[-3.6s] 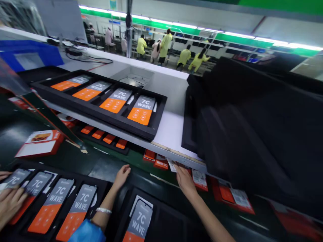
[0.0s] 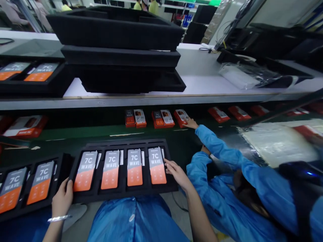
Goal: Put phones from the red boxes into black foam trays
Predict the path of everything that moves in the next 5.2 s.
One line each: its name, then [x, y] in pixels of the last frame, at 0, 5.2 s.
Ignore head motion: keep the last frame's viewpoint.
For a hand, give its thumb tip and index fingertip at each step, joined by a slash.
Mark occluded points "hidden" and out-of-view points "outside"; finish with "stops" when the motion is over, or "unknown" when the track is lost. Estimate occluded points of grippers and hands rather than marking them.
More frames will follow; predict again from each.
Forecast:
black foam tray with white sticker: [121, 169] [135, 157]
left hand: [72, 180]/[69, 178] outside
right hand: [167, 163]/[162, 159] outside

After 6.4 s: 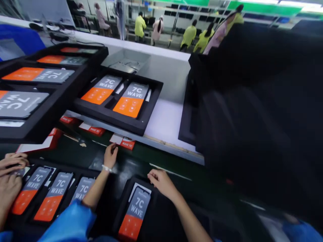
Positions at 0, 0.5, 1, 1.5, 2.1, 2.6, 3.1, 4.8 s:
phone in 7C Wave sleeve: [135, 213] [131, 237] [127, 237] [129, 232] [122, 237] [120, 162] hidden [186, 170]
left hand: [117, 148]/[116, 145] [125, 224]/[125, 205] [126, 221]/[126, 203] [129, 222]/[129, 205] [115, 221]/[125, 208] [116, 158]/[120, 159] unknown
right hand: [148, 176]/[148, 181] [136, 239]/[139, 219] [141, 226]/[144, 209] [140, 226]/[146, 206] [146, 224]/[143, 215] [134, 201]/[129, 193] [142, 201]/[135, 192] unknown

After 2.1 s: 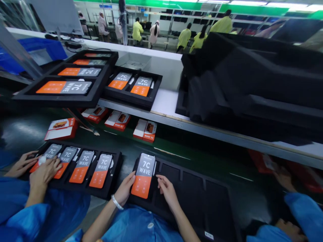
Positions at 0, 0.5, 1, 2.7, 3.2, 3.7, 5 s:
black foam tray with white sticker: [184, 198] [184, 198] [184, 198] hidden outside [278, 76] [278, 76]
phone in 7C Wave sleeve: [144, 175] [134, 138] hidden [185, 141] stops
phone in 7C Wave sleeve: hidden hidden hidden [193, 213] [193, 213] [193, 213] [185, 200]
left hand: [136, 173]/[141, 171] [131, 137]/[133, 139] unknown
right hand: [158, 178]/[154, 176] [146, 169]/[141, 164] [152, 167]/[146, 161] unknown

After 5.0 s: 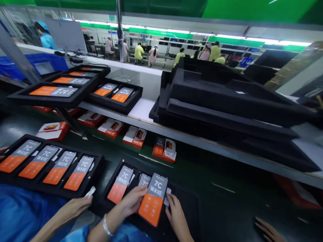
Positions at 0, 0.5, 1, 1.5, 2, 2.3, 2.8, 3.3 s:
black foam tray: [48, 165] [48, 165] [48, 165] [48, 165] [48, 165] [48, 165] [48, 165] [149, 190]
phone in 7C Wave sleeve: [153, 199] [133, 137] [137, 140] [145, 140] stops
white paper leaflet: [167, 196] [163, 190] [170, 164] hidden hidden hidden hidden hidden
left hand: [150, 190]/[153, 188] [132, 128]/[132, 129] [136, 130]/[135, 129] [136, 173]/[138, 169] unknown
right hand: [169, 205]/[166, 195] [169, 194]/[160, 187] [173, 167]/[167, 157] [155, 154]/[155, 155] [149, 197]/[148, 193] [161, 205]/[154, 202] outside [196, 215]/[196, 214]

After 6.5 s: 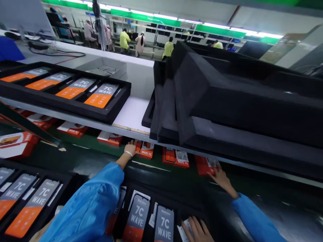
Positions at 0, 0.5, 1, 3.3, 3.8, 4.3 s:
phone in 7C Wave sleeve: [136, 147] [152, 156] stops
phone in 7C Wave sleeve: [164, 225] [164, 225] outside hidden hidden [185, 158]
white paper leaflet: [185, 235] [184, 237] [190, 198] hidden hidden hidden
left hand: [138, 154]/[136, 141] [154, 169]/[154, 159] outside/[158, 241] unknown

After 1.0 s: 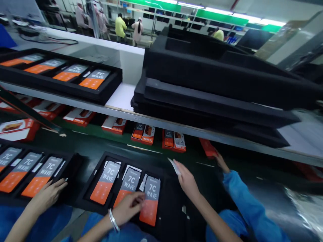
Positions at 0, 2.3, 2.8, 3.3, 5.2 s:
phone in 7C Wave sleeve: [150, 200] hidden hidden [175, 138] [175, 138]
phone in 7C Wave sleeve: [128, 186] [128, 186] [128, 186] [128, 182] [106, 177]
right hand: [178, 170]/[171, 160] [155, 181]/[146, 176] unknown

